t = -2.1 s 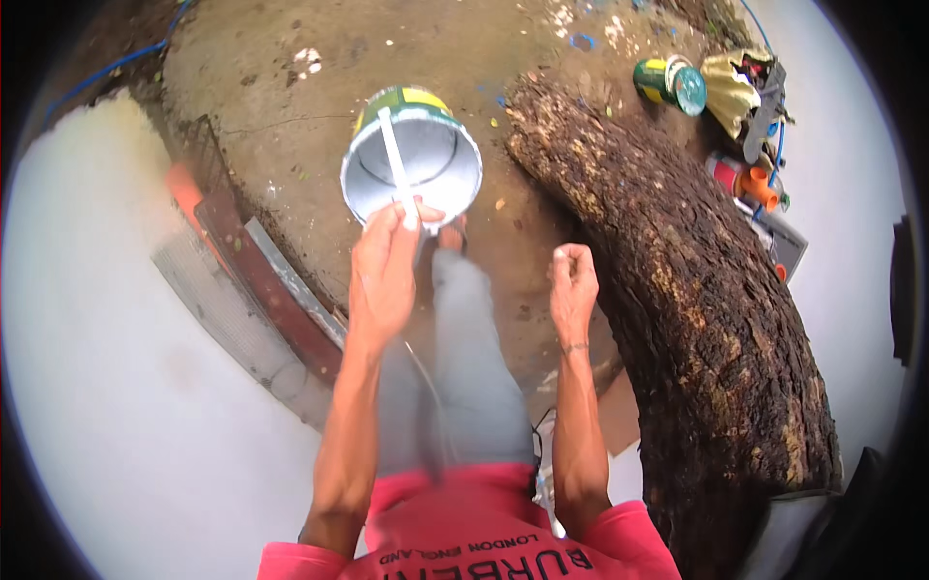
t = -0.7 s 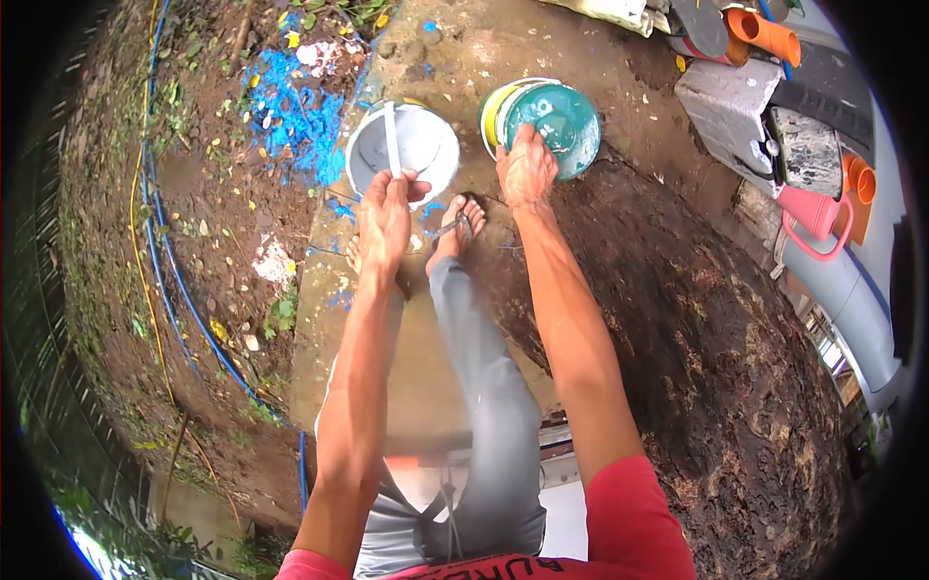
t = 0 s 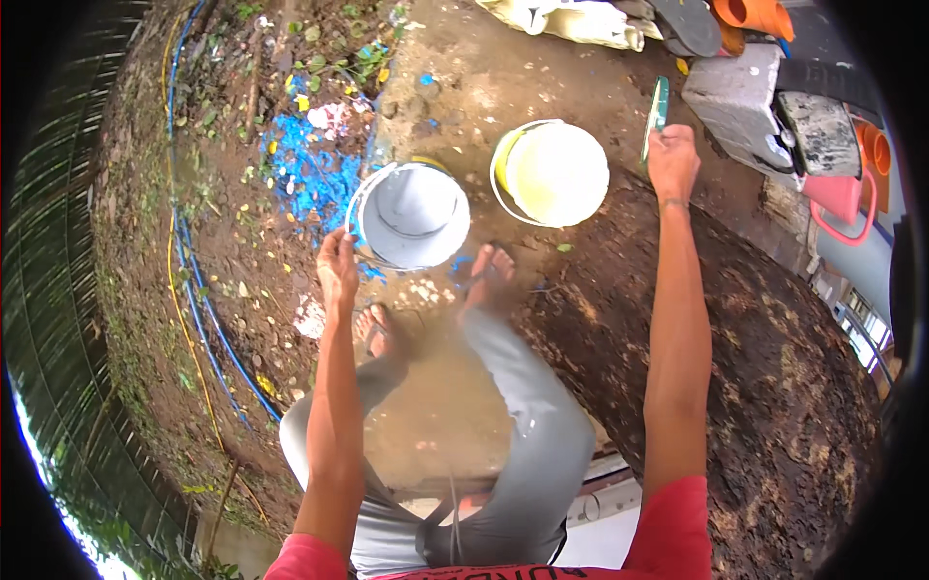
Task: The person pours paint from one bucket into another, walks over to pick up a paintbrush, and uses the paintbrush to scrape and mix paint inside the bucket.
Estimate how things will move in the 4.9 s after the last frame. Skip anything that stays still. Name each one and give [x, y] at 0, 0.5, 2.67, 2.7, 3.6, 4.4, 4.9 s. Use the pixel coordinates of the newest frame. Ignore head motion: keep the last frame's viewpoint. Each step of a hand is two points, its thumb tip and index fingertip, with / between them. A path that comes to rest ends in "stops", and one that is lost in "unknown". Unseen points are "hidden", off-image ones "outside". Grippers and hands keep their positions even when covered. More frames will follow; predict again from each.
green and yellow bucket with grey-white interior: [412, 215] [422, 200] [539, 144] [539, 145] [577, 173] [568, 145] [603, 172]
round green bucket lid: [656, 122] [599, 64] [599, 64] [599, 64] [599, 64] [599, 64] hidden
left hand: [348, 234]/[349, 228] [358, 200]/[373, 191] [581, 129]/[510, 57] [582, 129]/[511, 56] [620, 174]/[622, 104] [525, 110]/[496, 65] [614, 187]/[576, 83]
right hand: [650, 127]/[663, 136] [367, 291]/[377, 278] [534, 202]/[518, 173] [535, 201]/[518, 174] [523, 215]/[495, 201] [618, 200]/[620, 189] [639, 226]/[640, 211]

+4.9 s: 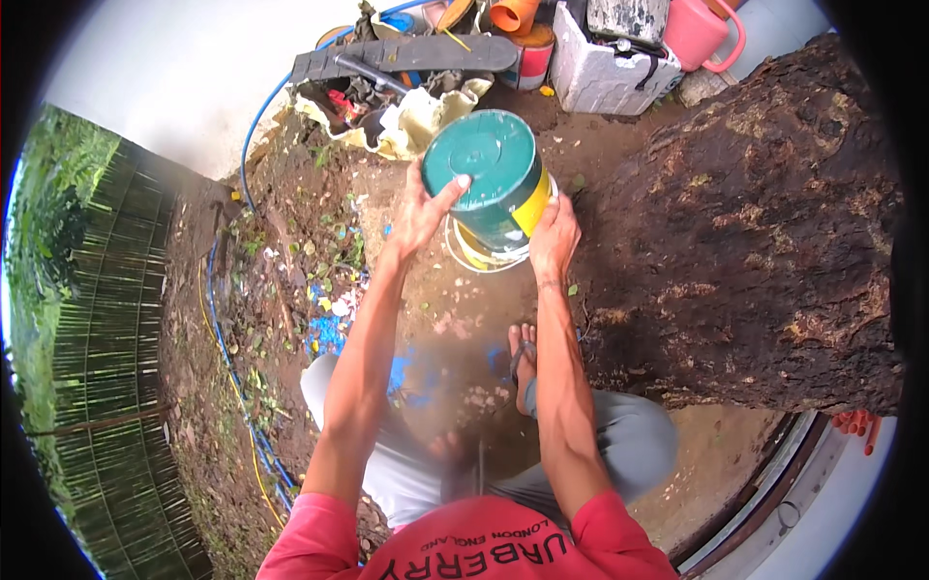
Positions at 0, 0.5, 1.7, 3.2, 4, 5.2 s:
green and yellow bucket with grey-white interior: [489, 181] [477, 176] [494, 169] [481, 161] [484, 154] [483, 162]
left hand: [475, 172]/[428, 146] [452, 189]/[406, 166] [469, 179]/[425, 161] [443, 169]/[406, 168] [446, 155]/[416, 159] [446, 169]/[423, 172]

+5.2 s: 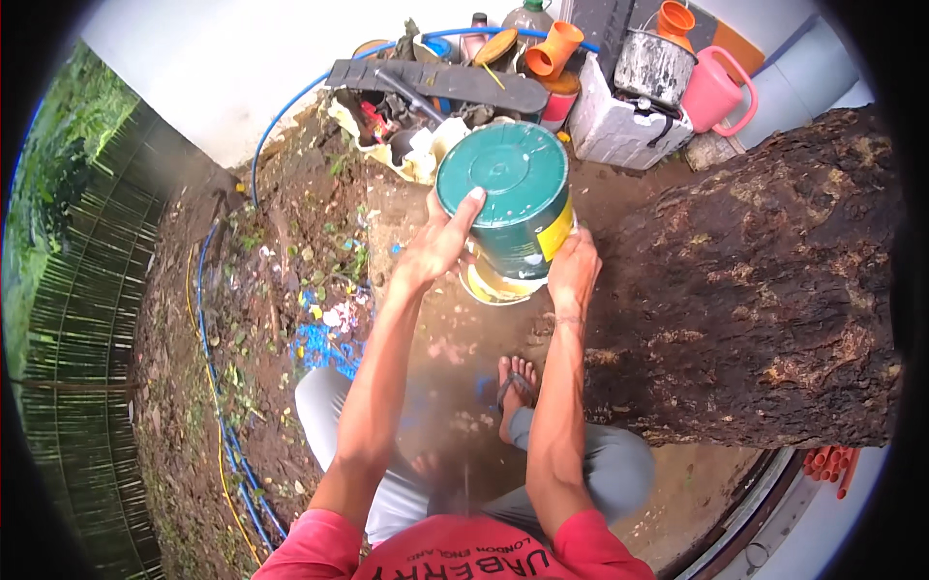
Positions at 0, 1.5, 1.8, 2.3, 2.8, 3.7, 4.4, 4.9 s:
green and yellow bucket with grey-white interior: [508, 199] [418, 265] [403, 305] [406, 318] [406, 329] [411, 321] [374, 282] [492, 558]
left hand: [478, 199]/[449, 198] [380, 327]/[399, 317] [319, 313]/[322, 304] [338, 296]/[343, 287] [316, 296]/[319, 310] [329, 282]/[331, 288] [309, 302]/[314, 308] [330, 467]/[357, 457]
right hand: [572, 238]/[566, 239] [379, 286]/[390, 242] [407, 297]/[393, 282] [430, 326]/[406, 306] [402, 361]/[392, 352] [401, 347]/[404, 333] [362, 339]/[362, 324] outside

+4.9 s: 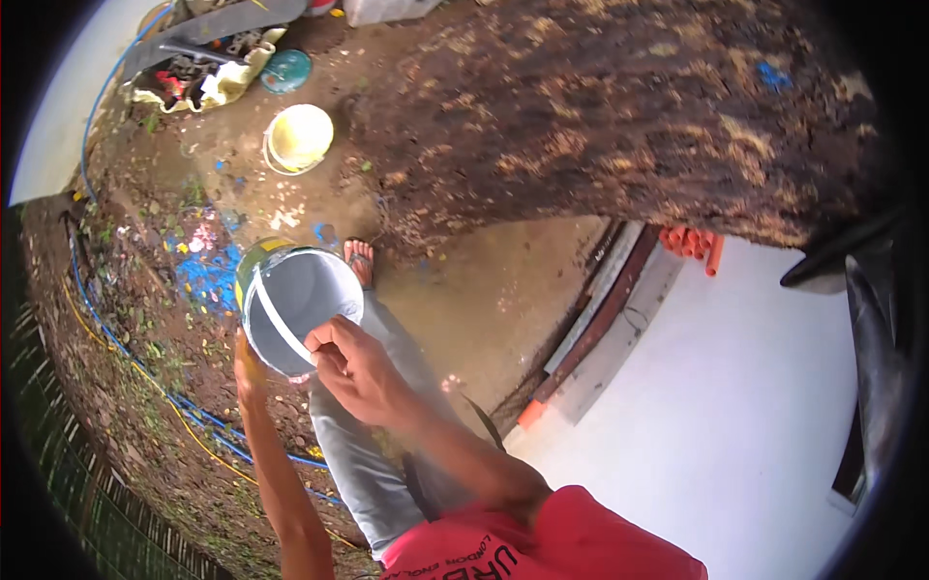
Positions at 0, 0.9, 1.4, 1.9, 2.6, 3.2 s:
green and yellow bucket with grey-white interior: [299, 304] [589, 374] [653, 328] [684, 249] [697, 137] [699, 71]
left hand: [244, 336]/[256, 322] [554, 357]/[543, 371] [655, 345]/[647, 343] [687, 251]/[680, 250] [701, 131]/[697, 132] [701, 64]/[699, 67]
right hand: [320, 359]/[319, 347] [585, 398]/[586, 393] [652, 359]/[650, 358] [570, 374]/[565, 374] [645, 279]/[643, 282] [676, 213]/[674, 216]

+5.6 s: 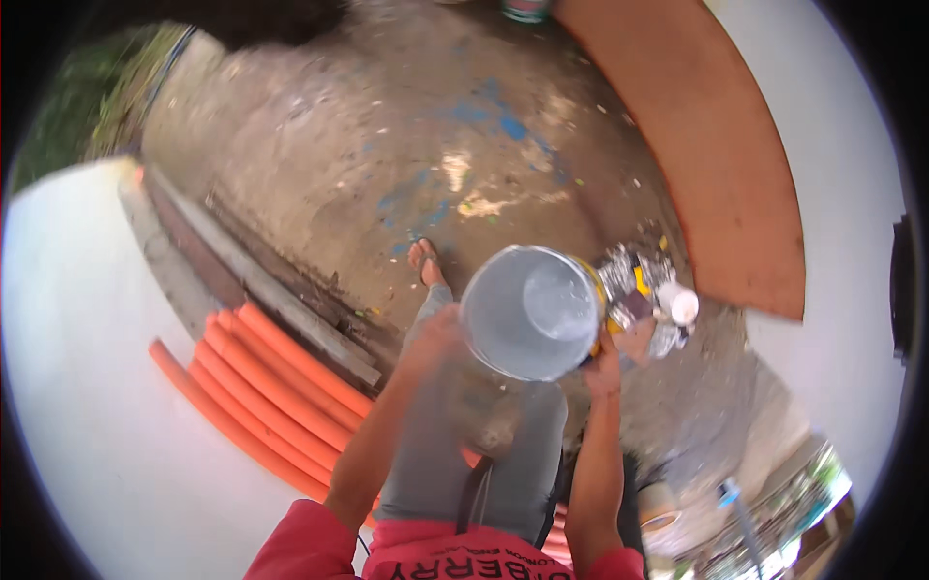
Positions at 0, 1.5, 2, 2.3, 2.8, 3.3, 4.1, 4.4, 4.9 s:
green and yellow bucket with grey-white interior: [533, 312] [141, 223] [113, 128] [110, 98] [114, 58] [127, 20] hidden outside outside
paintbrush with yellow handle: [640, 278] [304, 65] [184, 87] [167, 93] [151, 81] [167, 31] outside outside hidden
left hand: [461, 323]/[468, 312] [133, 244]/[144, 251] [102, 149]/[107, 155] [98, 119]/[103, 121] [100, 72]/[110, 69] [115, 29]/[125, 21] unknown
right hand: [603, 325]/[589, 313] [174, 110]/[185, 103] [93, 108]/[97, 105] [101, 93]/[106, 90] [106, 60]/[106, 61] [121, 20]/[123, 19] unknown

